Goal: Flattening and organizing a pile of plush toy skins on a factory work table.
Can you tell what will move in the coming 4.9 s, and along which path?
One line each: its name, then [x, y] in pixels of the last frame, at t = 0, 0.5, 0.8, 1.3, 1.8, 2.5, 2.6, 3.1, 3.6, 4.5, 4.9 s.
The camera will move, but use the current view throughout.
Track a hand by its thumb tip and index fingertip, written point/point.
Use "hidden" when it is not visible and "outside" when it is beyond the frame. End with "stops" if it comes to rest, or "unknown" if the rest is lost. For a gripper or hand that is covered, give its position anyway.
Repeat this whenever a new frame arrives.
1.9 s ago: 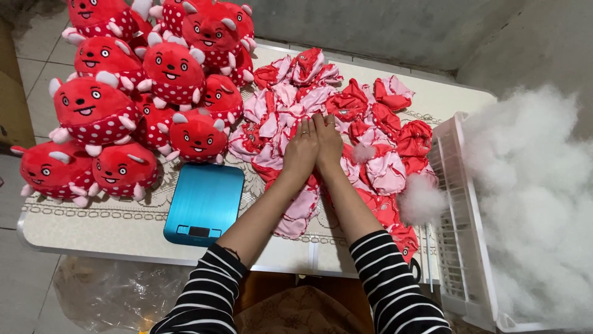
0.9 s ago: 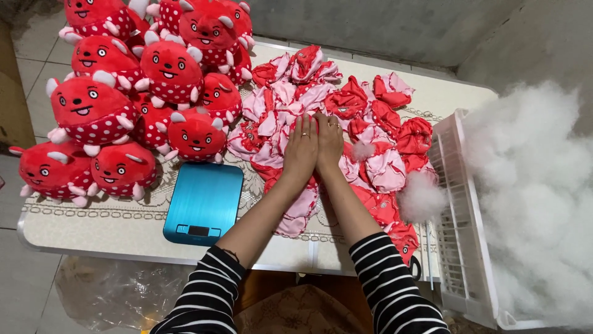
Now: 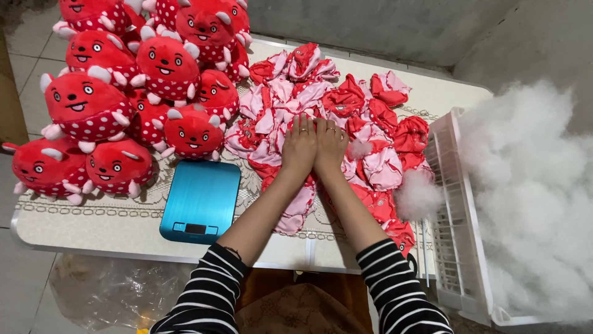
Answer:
red polka-dot partly stuffed plush toy: [314, 133] [312, 133] [313, 133] [310, 129] [310, 131] [315, 132] [315, 133] [313, 134] [330, 127] [318, 126] [308, 121]
small tuft of white stuffing: [359, 148] [359, 148] [359, 148] [359, 148] [359, 148] [359, 148] [359, 148] [359, 148] [347, 145] [321, 140] hidden
left hand: [309, 135]/[310, 118] [307, 137]/[307, 119] [308, 137]/[310, 118] [305, 139]/[306, 121] [309, 137]/[311, 120] [314, 145]/[315, 114] [314, 146]/[311, 118] [311, 140]/[312, 119] [356, 152]/[362, 134] [302, 137]/[308, 110] [295, 135]/[297, 112]
right hand: [314, 130]/[317, 122] [309, 124]/[310, 119] [309, 139]/[311, 114] [303, 121]/[306, 116] [312, 140]/[309, 115] [317, 137]/[317, 122] [316, 133]/[314, 123] [318, 140]/[316, 117] [362, 162]/[364, 133] [315, 149]/[310, 138] [302, 133]/[301, 127]

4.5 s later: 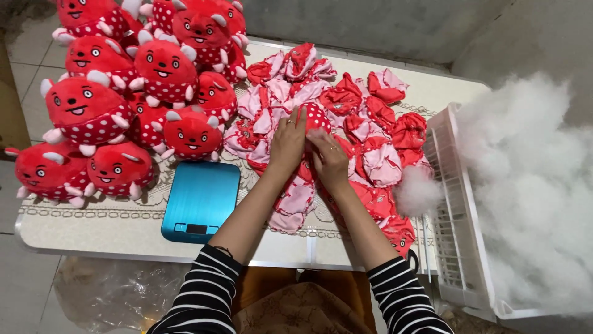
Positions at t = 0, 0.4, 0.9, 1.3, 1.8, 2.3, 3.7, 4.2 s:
left hand: [298, 135]/[304, 108] [292, 133]/[293, 110] [294, 135]/[296, 113] [295, 134]/[294, 110] [297, 137]/[298, 117] [298, 133]/[298, 112] [309, 130]/[316, 109] [304, 137]/[304, 117]
right hand: [311, 146]/[307, 135] [298, 131]/[297, 125] [299, 136]/[302, 113] [303, 137]/[308, 138] [299, 121]/[301, 107] [303, 128]/[309, 103] [311, 134]/[317, 109] [313, 129]/[313, 116]

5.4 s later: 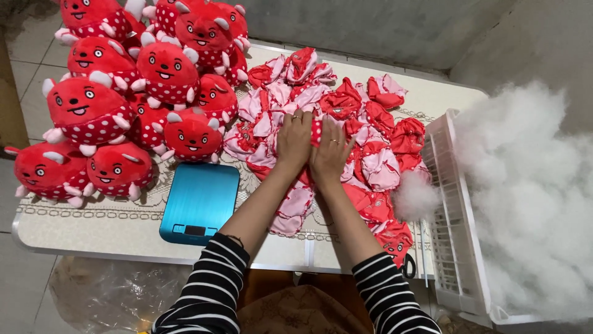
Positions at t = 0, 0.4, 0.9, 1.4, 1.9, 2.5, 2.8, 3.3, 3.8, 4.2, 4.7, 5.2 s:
left hand: [311, 120]/[308, 121] [313, 145]/[317, 123] [311, 134]/[313, 120] [319, 142]/[313, 117] [310, 138]/[314, 118] [311, 130]/[311, 130] [311, 135]/[312, 121] [312, 129]/[313, 127] [311, 131]/[312, 117] [311, 124]/[310, 124] [312, 138]/[318, 116] [318, 132]/[325, 109]
right hand: [318, 139]/[323, 118] [324, 150]/[321, 125] [321, 149]/[329, 126] [325, 149]/[327, 124] [320, 146]/[315, 115] [313, 149]/[318, 122] [324, 138]/[321, 125] [313, 146]/[327, 122] [316, 125]/[315, 116] [313, 138]/[320, 121] [322, 128]/[332, 111] [323, 137]/[321, 123]

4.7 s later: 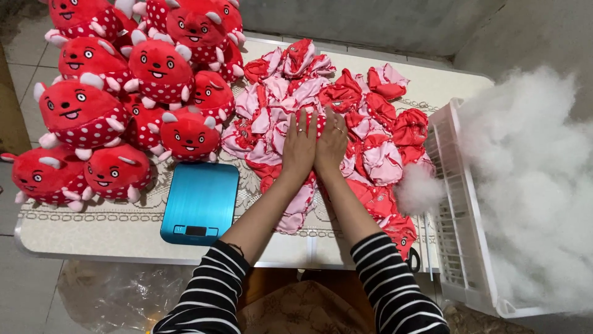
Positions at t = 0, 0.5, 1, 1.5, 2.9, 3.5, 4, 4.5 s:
red polka-dot partly stuffed plush toy: [317, 127] [319, 126] [315, 123] [322, 129] [304, 123] [307, 123] [308, 122] [302, 116]
left hand: [310, 135]/[315, 112] [315, 129]/[321, 105] [304, 132]/[308, 113] [305, 121]/[310, 122] [291, 119]/[294, 106] [303, 126]/[306, 106] [295, 114]/[296, 106] [301, 125]/[311, 104]
right hand: [319, 124]/[328, 107] [320, 133]/[318, 120] [317, 125]/[318, 110] [312, 142]/[345, 116] [303, 133]/[303, 106] [312, 116]/[312, 114] [308, 140]/[315, 111] [315, 118]/[314, 103]

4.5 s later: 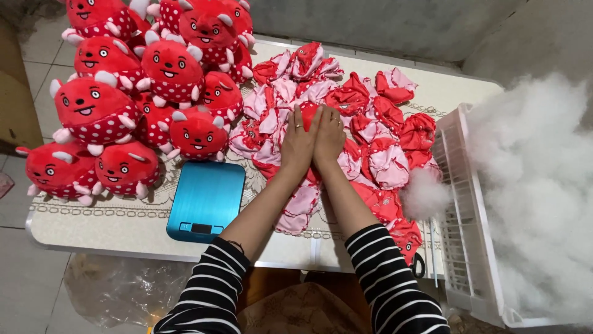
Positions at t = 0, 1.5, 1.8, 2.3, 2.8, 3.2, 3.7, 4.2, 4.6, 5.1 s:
red polka-dot partly stuffed plush toy: [310, 119] [319, 126] [320, 124] [324, 128] [324, 128] [323, 126] [325, 124] [326, 121] [320, 120] [321, 125]
left hand: [309, 128]/[319, 107] [312, 136]/[312, 123] [320, 122]/[321, 114] [312, 124]/[317, 107] [313, 124]/[319, 112] [314, 127]/[315, 104] [324, 118]/[332, 105] [314, 129]/[321, 99] [318, 130]/[321, 115] [307, 131]/[314, 109]
right hand: [323, 121]/[322, 107] [326, 122]/[327, 122] [326, 123]/[327, 123] [327, 139]/[325, 126] [325, 142]/[332, 117] [326, 131]/[324, 122] [324, 131]/[333, 110] [326, 126]/[333, 102] [315, 121]/[326, 96] [316, 129]/[326, 113]

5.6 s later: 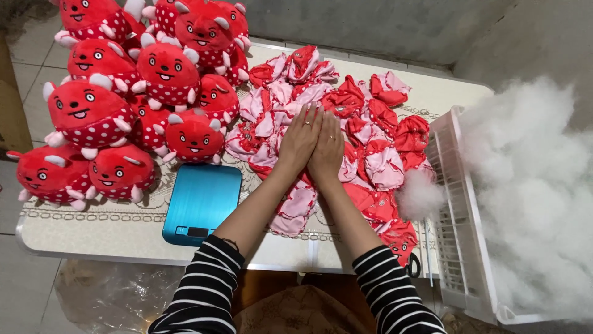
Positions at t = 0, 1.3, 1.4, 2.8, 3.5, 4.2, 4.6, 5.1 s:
red polka-dot partly stuffed plush toy: [318, 128] [317, 131] [317, 131] [316, 135] [326, 137] stops
round ball of white stuffing: [420, 196] [420, 196] [420, 196] [420, 196] [420, 196] [430, 175] [432, 181] [405, 145]
left hand: [318, 126]/[324, 107] [318, 140]/[314, 116] [315, 131]/[313, 114] [311, 142]/[314, 121] [381, 173]/[387, 141] [421, 177]/[422, 169] [422, 171]/[428, 167] [398, 147]/[406, 138]
right hand: [315, 135]/[324, 114] [323, 133]/[320, 127] [320, 139]/[319, 125] [318, 147]/[318, 120] [383, 173]/[398, 142] [426, 178]/[443, 162] [419, 184]/[440, 173] [392, 163]/[419, 131]

